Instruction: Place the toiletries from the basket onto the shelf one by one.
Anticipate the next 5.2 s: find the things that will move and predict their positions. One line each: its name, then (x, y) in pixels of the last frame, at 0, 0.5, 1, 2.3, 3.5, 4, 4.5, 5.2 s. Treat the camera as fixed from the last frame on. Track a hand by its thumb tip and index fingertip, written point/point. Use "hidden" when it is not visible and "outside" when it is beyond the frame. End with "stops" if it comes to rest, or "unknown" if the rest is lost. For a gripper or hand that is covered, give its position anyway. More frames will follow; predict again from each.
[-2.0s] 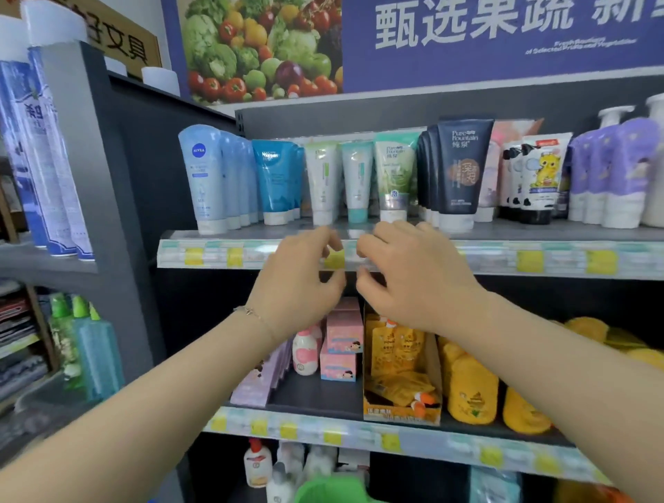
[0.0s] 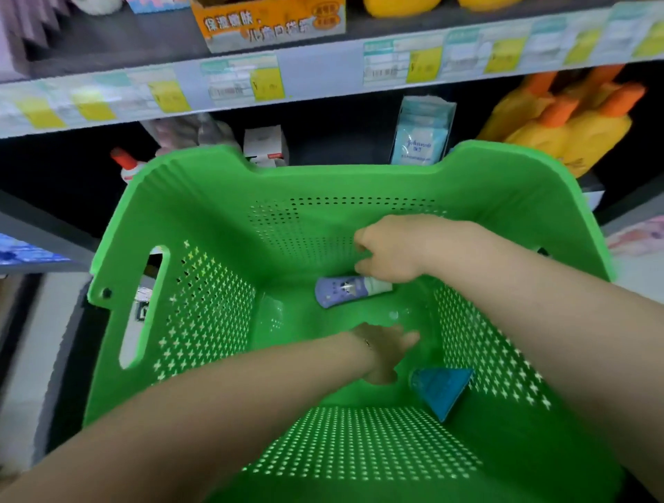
teal-blue tube with white cap: (440, 389) (418, 366) (403, 350) (280, 97) hidden hidden hidden hidden
right hand: (360, 261)/(369, 257) (356, 257)/(360, 250) (357, 245)/(357, 235) (286, 103)/(271, 38) unknown

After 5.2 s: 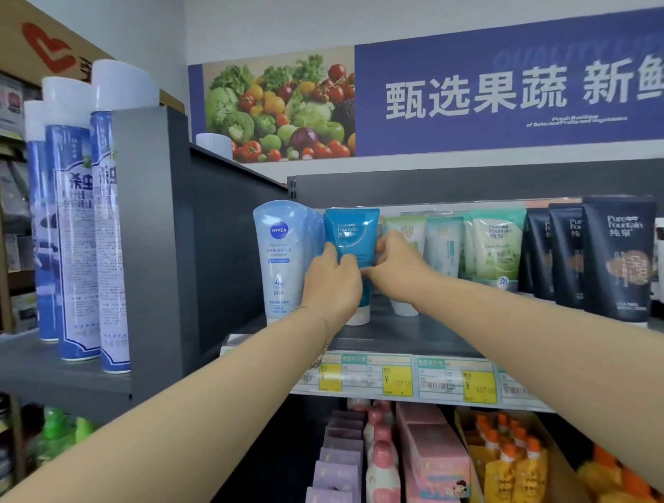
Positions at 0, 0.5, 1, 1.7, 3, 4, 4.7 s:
left hand: (344, 256)/(352, 258) (359, 259)/(354, 251) (379, 290)/(374, 270) (548, 480)/(528, 446) outside outside outside
right hand: (351, 271)/(369, 251) (359, 270)/(372, 250) (388, 290)/(393, 276) (578, 480)/(605, 471) outside outside outside

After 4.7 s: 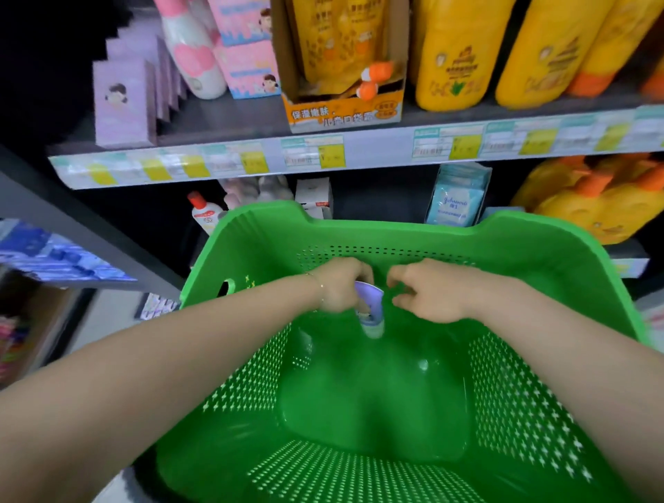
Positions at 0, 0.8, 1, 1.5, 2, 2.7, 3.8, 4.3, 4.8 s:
purple tube with cartoon girl: (370, 308) (367, 208) (370, 163) outside outside hidden hidden hidden hidden
left hand: (367, 308)/(368, 293) (363, 200)/(346, 158) (375, 164)/(348, 123) outside unknown
right hand: (391, 296)/(387, 285) (373, 220)/(383, 192) (380, 175)/(386, 137) outside unknown

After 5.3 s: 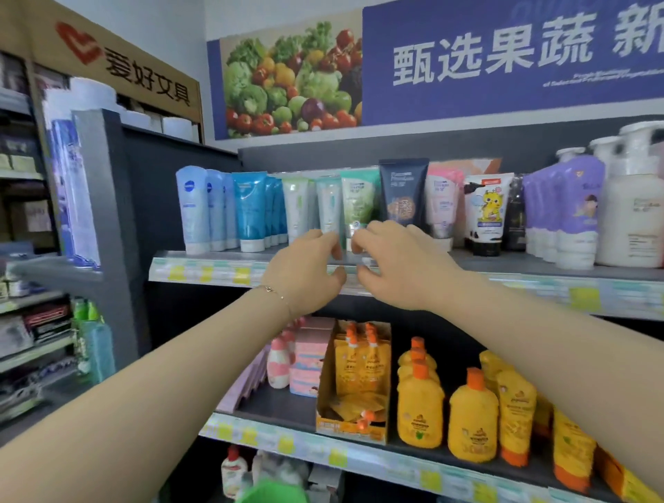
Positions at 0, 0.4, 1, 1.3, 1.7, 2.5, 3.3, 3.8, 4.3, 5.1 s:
left hand: (346, 264)/(339, 254) (284, 266)/(280, 257) (277, 267)/(274, 259) (237, 265)/(236, 253) (187, 243)/(175, 219) (209, 234)/(200, 232) (208, 234)/(182, 192) (206, 238)/(187, 193) (212, 232)/(201, 204) (213, 238)/(196, 204)
right hand: (356, 260)/(352, 245) (291, 260)/(295, 247) (293, 257)/(295, 245) (259, 256)/(263, 245) (196, 242)/(207, 231) (194, 221)/(211, 231) (194, 224)/(206, 232) (198, 228)/(206, 230) (198, 227)/(210, 225) (198, 230)/(211, 231)

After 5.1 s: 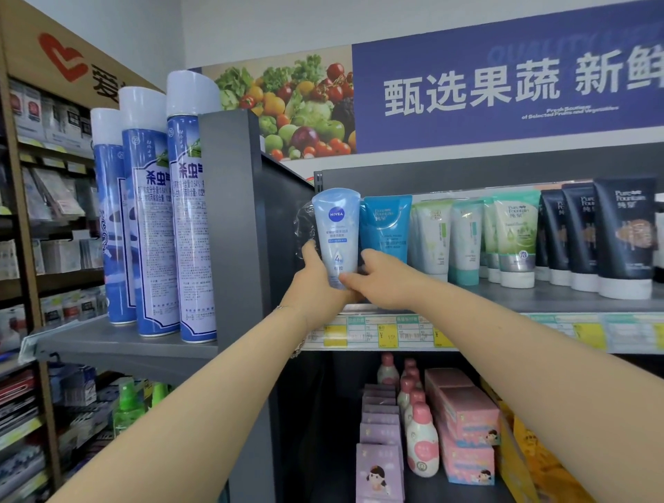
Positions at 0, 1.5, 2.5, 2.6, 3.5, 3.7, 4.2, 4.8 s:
left hand: (365, 282)/(321, 238) (415, 285)/(373, 241) (447, 270)/(422, 233) (449, 273)/(416, 235) (488, 268)/(479, 266) (507, 270)/(496, 257) (526, 281)/(497, 229) (509, 269)/(507, 266)
right hand: (339, 272)/(352, 272) (404, 278)/(393, 239) (472, 265)/(462, 266) (466, 268)/(455, 266) (546, 260)/(553, 263) (545, 260)/(555, 264) (534, 272)/(538, 274) (543, 269)/(528, 262)

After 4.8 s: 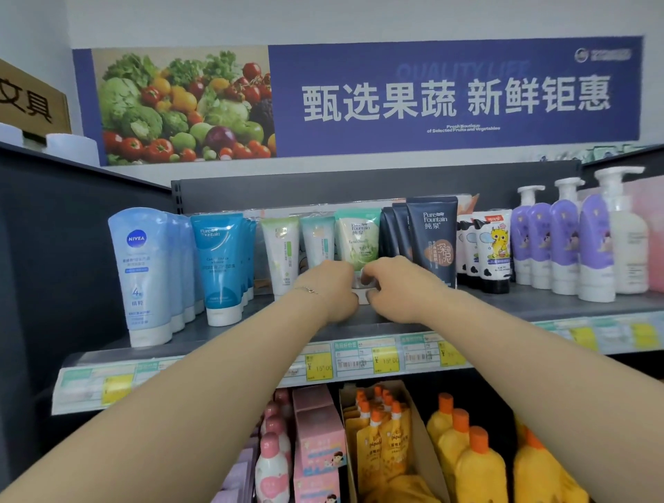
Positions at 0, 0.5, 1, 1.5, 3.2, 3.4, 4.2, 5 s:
left hand: (348, 290)/(348, 286) (368, 287)/(359, 288) (439, 293)/(399, 273) (434, 288)/(422, 264) (493, 281)/(470, 268) (477, 277)/(445, 254) (459, 283)/(446, 272) (460, 280)/(451, 271)
right hand: (370, 290)/(363, 282) (445, 288)/(458, 294) (435, 287)/(445, 280) (427, 281)/(429, 281) (501, 265)/(480, 267) (471, 255)/(456, 254) (447, 267)/(439, 257) (447, 262)/(441, 258)

